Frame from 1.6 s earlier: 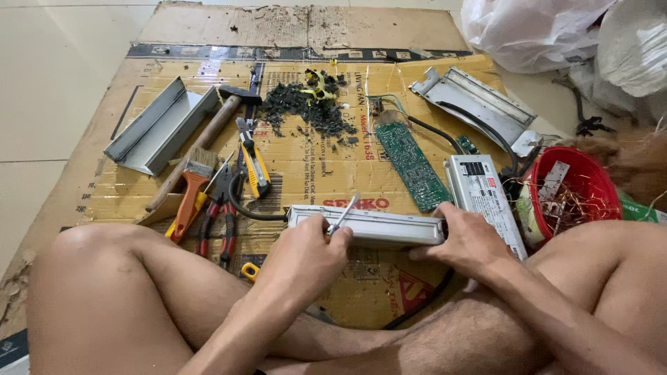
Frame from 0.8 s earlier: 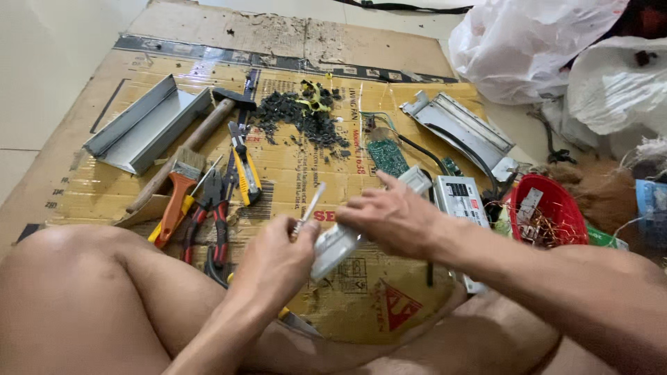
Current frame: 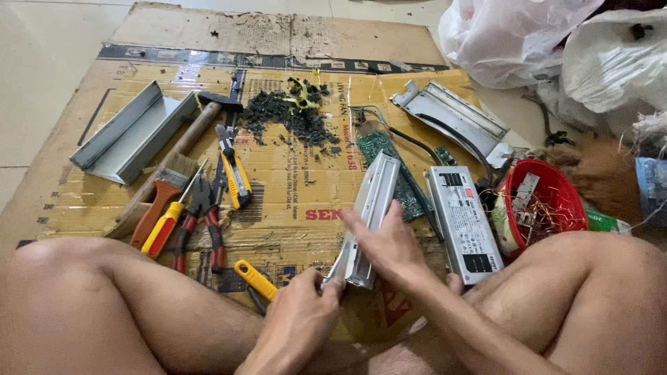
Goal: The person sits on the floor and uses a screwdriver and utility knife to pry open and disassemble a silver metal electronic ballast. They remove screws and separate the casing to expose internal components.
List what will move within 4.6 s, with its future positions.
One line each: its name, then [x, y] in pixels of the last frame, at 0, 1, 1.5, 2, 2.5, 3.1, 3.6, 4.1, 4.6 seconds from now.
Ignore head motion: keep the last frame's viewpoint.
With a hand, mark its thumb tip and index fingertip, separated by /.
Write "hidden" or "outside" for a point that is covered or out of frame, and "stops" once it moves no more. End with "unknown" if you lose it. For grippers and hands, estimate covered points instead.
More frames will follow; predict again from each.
silver metal ballast with black cables: [370, 219] [367, 226] [362, 222] [348, 226] [356, 224] [352, 226] stops
flat screwdriver with brown handle: [329, 277] [318, 174] [321, 161] [319, 160] [317, 158] [312, 164] [309, 167] stops
left hand: [338, 279]/[326, 301] [319, 181]/[311, 192] [308, 164]/[319, 172] [301, 170]/[300, 184] [296, 168]/[306, 175] [287, 166]/[288, 172] [292, 174]/[289, 181] [302, 162]/[300, 174] [296, 172]/[297, 186]
right hand: [342, 208]/[396, 199] [346, 217]/[363, 201] [344, 218]/[356, 194] [341, 228]/[352, 182] [333, 217]/[356, 190] [329, 226]/[354, 191] [335, 223]/[349, 204] [332, 226]/[347, 197] [332, 228]/[350, 197]

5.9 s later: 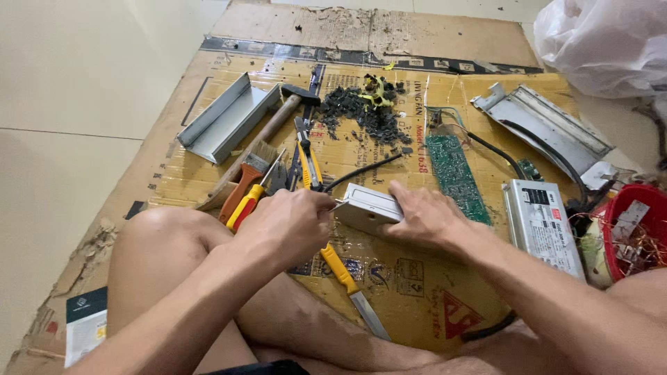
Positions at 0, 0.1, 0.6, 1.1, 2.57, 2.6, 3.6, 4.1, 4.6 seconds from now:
silver metal ballast with black cables: [401, 219] [403, 220] [411, 226] [405, 249] [400, 251] [401, 251] [392, 255] stops
flat screwdriver with brown handle: [333, 206] [330, 204] [348, 216] hidden [338, 237] [340, 237] [332, 227] [329, 221] [329, 217]
left hand: [327, 215]/[337, 211] [323, 210]/[334, 205] [348, 225]/[348, 221] [345, 239]/[349, 246] [330, 272]/[338, 264] [328, 272]/[336, 265] [334, 236]/[333, 236] [319, 231]/[325, 233] [327, 241]/[335, 237]
right hand: [394, 233]/[396, 204] [390, 234]/[395, 209] [378, 237]/[393, 213] [390, 251]/[384, 230] [379, 260]/[380, 226] [373, 263]/[379, 223] [378, 252]/[374, 218] [377, 252]/[374, 216] [367, 258]/[374, 217]

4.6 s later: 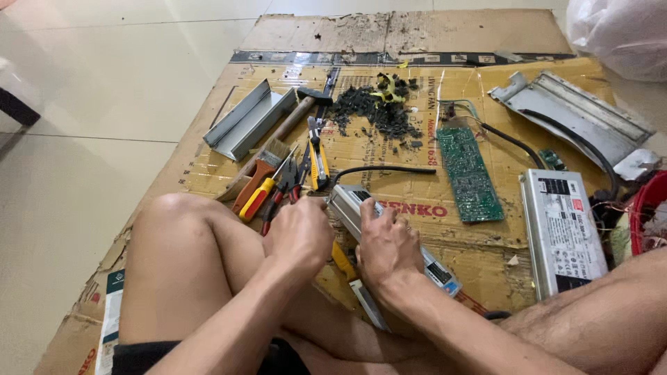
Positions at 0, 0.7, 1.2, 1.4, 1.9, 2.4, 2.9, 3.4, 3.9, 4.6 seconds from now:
silver metal ballast with black cables: [391, 240] [388, 244] [388, 237] [389, 237] [382, 243] [385, 243] [387, 240] [413, 222] [409, 225] [399, 226]
flat screwdriver with brown handle: [325, 203] [335, 194] [336, 189] [344, 182] [335, 184] [337, 184] [339, 184] [325, 205] [305, 192] [336, 185]
left hand: [322, 225]/[332, 222] [330, 191]/[331, 196] [328, 210]/[332, 209] [329, 198]/[327, 204] [322, 190]/[328, 197] [338, 199]/[334, 205] [324, 189]/[324, 198] [322, 207]/[328, 207] [302, 197]/[311, 195] [332, 195]/[343, 202]
right hand: [366, 246]/[372, 205] [364, 243]/[382, 213] [370, 235]/[383, 207] [369, 235]/[383, 211] [362, 239]/[379, 219] [362, 237]/[379, 217] [368, 233]/[387, 210] [393, 220]/[397, 190] [399, 233]/[397, 207] [362, 206]/[380, 178]

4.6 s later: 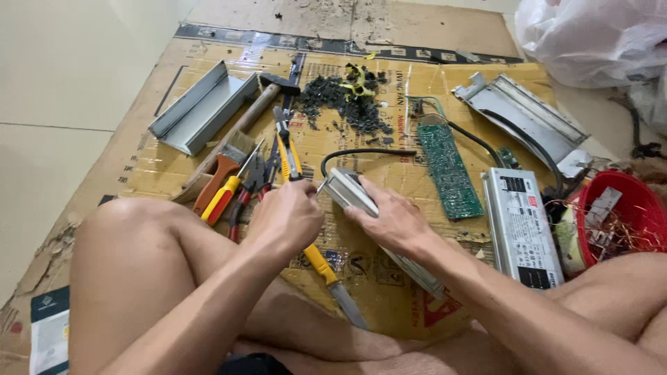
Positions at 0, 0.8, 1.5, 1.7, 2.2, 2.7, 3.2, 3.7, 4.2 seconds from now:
silver metal ballast with black cables: [382, 229] [372, 241] [372, 236] [373, 236] [371, 234] [370, 234] [398, 244] [401, 234] [400, 235]
flat screwdriver with brown handle: [319, 189] [312, 197] [316, 201] [314, 197] [314, 189] [312, 191] [324, 202] [338, 191] [352, 180]
left hand: [316, 201]/[325, 206] [302, 208]/[311, 220] [313, 206]/[321, 233] [307, 205]/[310, 226] [311, 212]/[294, 214] [305, 195]/[317, 203] [318, 205]/[319, 215] [343, 201]/[346, 201] [344, 181]/[336, 185]
right hand: [346, 210]/[361, 178] [336, 223]/[356, 180] [338, 219]/[361, 175] [340, 216]/[362, 176] [335, 220]/[358, 173] [335, 217]/[357, 174] [366, 219]/[380, 197] [374, 229]/[390, 203] [373, 234]/[389, 209]

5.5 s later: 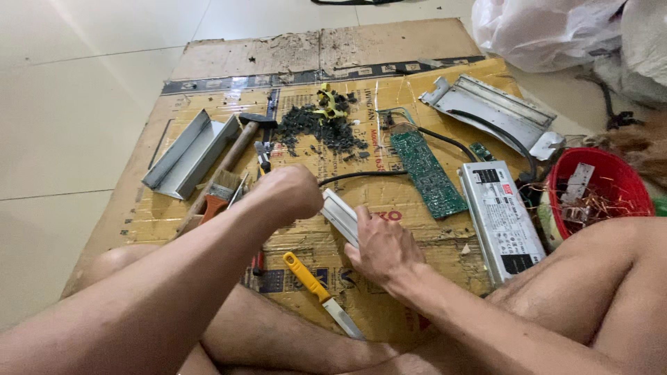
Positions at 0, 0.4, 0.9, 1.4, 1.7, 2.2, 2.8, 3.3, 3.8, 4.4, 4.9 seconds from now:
silver metal ballast with black cables: [373, 248] [367, 250] [377, 247] [383, 236] [381, 234] [380, 234] [369, 248] [377, 239] [381, 242] stops
flat screwdriver with brown handle: hidden hidden hidden [285, 208] [280, 200] [291, 192] [286, 223] [281, 247] [278, 313] stops
knife with yellow handle: [324, 298] [324, 298] [324, 298] [324, 298] [324, 298] [324, 298] [324, 298] [324, 298] [324, 298] [326, 299] [285, 250]
left hand: [315, 201]/[307, 206] [289, 199]/[293, 209] [319, 225]/[325, 220] [293, 213]/[301, 212] [293, 206]/[303, 205] [302, 204]/[316, 206] [298, 216]/[293, 223] [296, 248]/[304, 252] [248, 232]/[250, 238] [306, 292]/[302, 271] [268, 258]/[271, 249]
right hand: [344, 246]/[363, 227] [342, 249]/[362, 232] [351, 247]/[367, 219] [344, 228]/[362, 207] [324, 205]/[345, 193] [329, 212]/[348, 200] [328, 228]/[341, 214] [333, 212]/[357, 202] stops

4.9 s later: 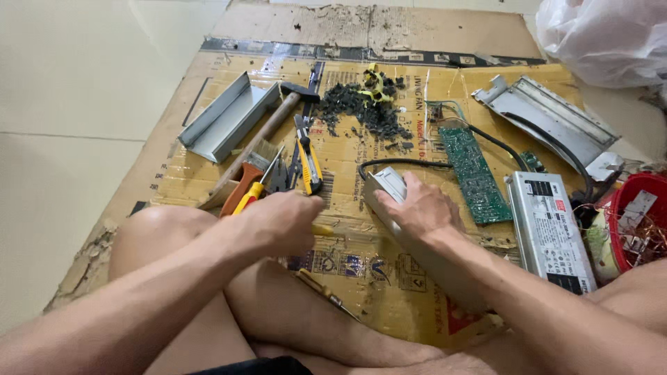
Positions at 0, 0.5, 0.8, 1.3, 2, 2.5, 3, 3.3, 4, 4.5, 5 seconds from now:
silver metal ballast with black cables: [425, 237] [426, 240] [429, 242] [434, 239] [443, 245] [444, 245] [444, 243] [443, 243] [442, 241] [443, 242] [447, 242]
knife with yellow handle: [321, 230] [336, 212] [350, 216] [368, 203] [373, 189] [378, 200] [398, 219] [391, 230] [390, 220] [386, 246] [396, 192]
left hand: [309, 236]/[312, 227] [341, 218]/[335, 221] [367, 202]/[357, 219] [370, 200]/[378, 211] [383, 182]/[388, 175] [383, 184]/[392, 176] [388, 172]/[397, 181] [404, 179]/[394, 197] [383, 174]/[396, 184] [398, 179]/[393, 199] [392, 172]/[400, 177]
right hand: [373, 199]/[401, 189] [384, 185]/[401, 199] [387, 185]/[399, 193] [388, 177]/[393, 179] [386, 167]/[385, 175] [377, 169]/[383, 189] [382, 176]/[395, 192] [383, 176]/[398, 189] [387, 175]/[391, 185] [378, 178]/[384, 187] [383, 178]/[390, 185]

